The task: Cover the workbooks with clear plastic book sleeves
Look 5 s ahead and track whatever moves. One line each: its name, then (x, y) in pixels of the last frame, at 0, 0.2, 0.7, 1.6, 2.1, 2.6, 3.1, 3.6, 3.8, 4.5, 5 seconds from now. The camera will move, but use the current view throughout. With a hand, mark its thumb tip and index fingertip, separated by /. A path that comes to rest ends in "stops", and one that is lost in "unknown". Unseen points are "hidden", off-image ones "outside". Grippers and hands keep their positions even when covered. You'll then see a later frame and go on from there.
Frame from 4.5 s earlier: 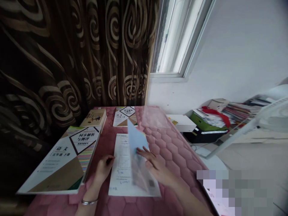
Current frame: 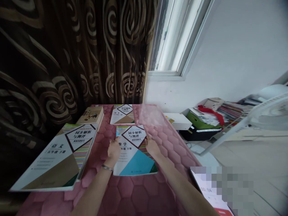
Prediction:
right hand: (147, 140)/(146, 135) (146, 140)/(143, 136) (146, 141)/(144, 136) (145, 160)/(141, 151) (146, 165)/(142, 155) (147, 170)/(141, 160) (138, 172)/(135, 169) (136, 173)/(134, 174) (147, 172)/(144, 172) (156, 174)/(151, 172) (128, 175)/(127, 175)

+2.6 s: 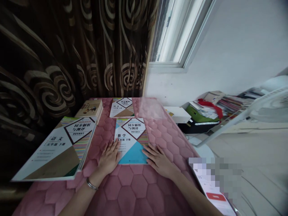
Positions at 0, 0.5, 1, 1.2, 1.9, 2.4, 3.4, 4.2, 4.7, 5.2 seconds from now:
blue and white math workbook in clear sleeve: (131, 140) (132, 140) (132, 140) (132, 140) (132, 140) (132, 140) (132, 140) (132, 140) (125, 143) (124, 144)
left hand: (119, 152)/(120, 142) (123, 166)/(126, 163) (121, 164)/(124, 163) (116, 164)/(119, 164) (113, 164)/(118, 164) (121, 163)/(122, 164) (112, 163)/(114, 166) (112, 151)/(115, 151) (104, 143)/(105, 141) (103, 131)/(104, 130)
right hand: (146, 160)/(141, 151) (137, 163)/(134, 160) (135, 164)/(134, 164) (146, 163)/(143, 163) (155, 164)/(150, 162) (128, 165)/(127, 166) (159, 163)/(151, 162) (158, 159)/(150, 161) (144, 126)/(142, 126) (147, 132)/(148, 134)

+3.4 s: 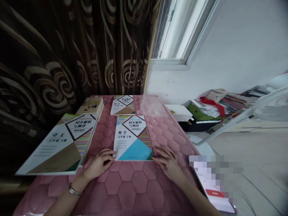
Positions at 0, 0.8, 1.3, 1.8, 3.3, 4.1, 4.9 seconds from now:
blue and white math workbook in clear sleeve: (132, 137) (133, 137) (125, 140) (125, 141) (131, 131) stops
left hand: (112, 160)/(114, 162) (113, 148)/(115, 148) (105, 140)/(105, 138) (104, 128)/(105, 127) (104, 146)/(111, 141) (114, 145)/(117, 146) (107, 145)/(112, 146)
right hand: (159, 160)/(152, 159) (159, 156)/(150, 157) (145, 124)/(142, 123) (147, 129)/(149, 132) (155, 136)/(151, 135) (149, 144)/(146, 145) (160, 144)/(154, 144)

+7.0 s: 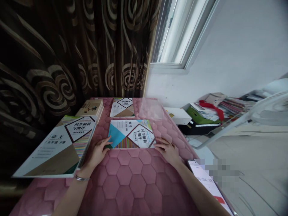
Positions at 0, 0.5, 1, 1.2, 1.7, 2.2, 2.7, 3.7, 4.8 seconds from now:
blue and white math workbook in clear sleeve: (131, 134) (132, 134) (130, 134) (129, 133) (129, 141) (130, 138) stops
left hand: (107, 147)/(111, 136) (103, 149)/(110, 138) (134, 146)/(136, 145) (136, 148)/(138, 146) (109, 141)/(115, 141) (112, 135)/(117, 135) (112, 142)/(118, 140) (122, 160)/(125, 158) (108, 160)/(113, 152)
right hand: (157, 146)/(154, 146) (163, 147)/(154, 146) (137, 126)/(133, 124) (132, 124)/(129, 120) (140, 133)/(141, 135) (145, 135)/(141, 130) (143, 140)/(140, 137) (140, 159)/(137, 158) (152, 158)/(148, 157)

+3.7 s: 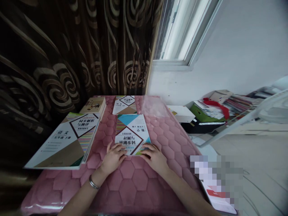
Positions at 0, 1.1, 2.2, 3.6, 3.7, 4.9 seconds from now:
blue and white math workbook in clear sleeve: (133, 134) (132, 134) (133, 134) (131, 143) (131, 143) (132, 131)
left hand: (124, 155)/(128, 154) (111, 155)/(116, 147) (113, 154)/(116, 155) (113, 133)/(114, 130) (113, 130)/(114, 128) (128, 146)/(131, 144)
right hand: (142, 154)/(140, 153) (154, 154)/(150, 153) (153, 154)/(149, 153) unknown

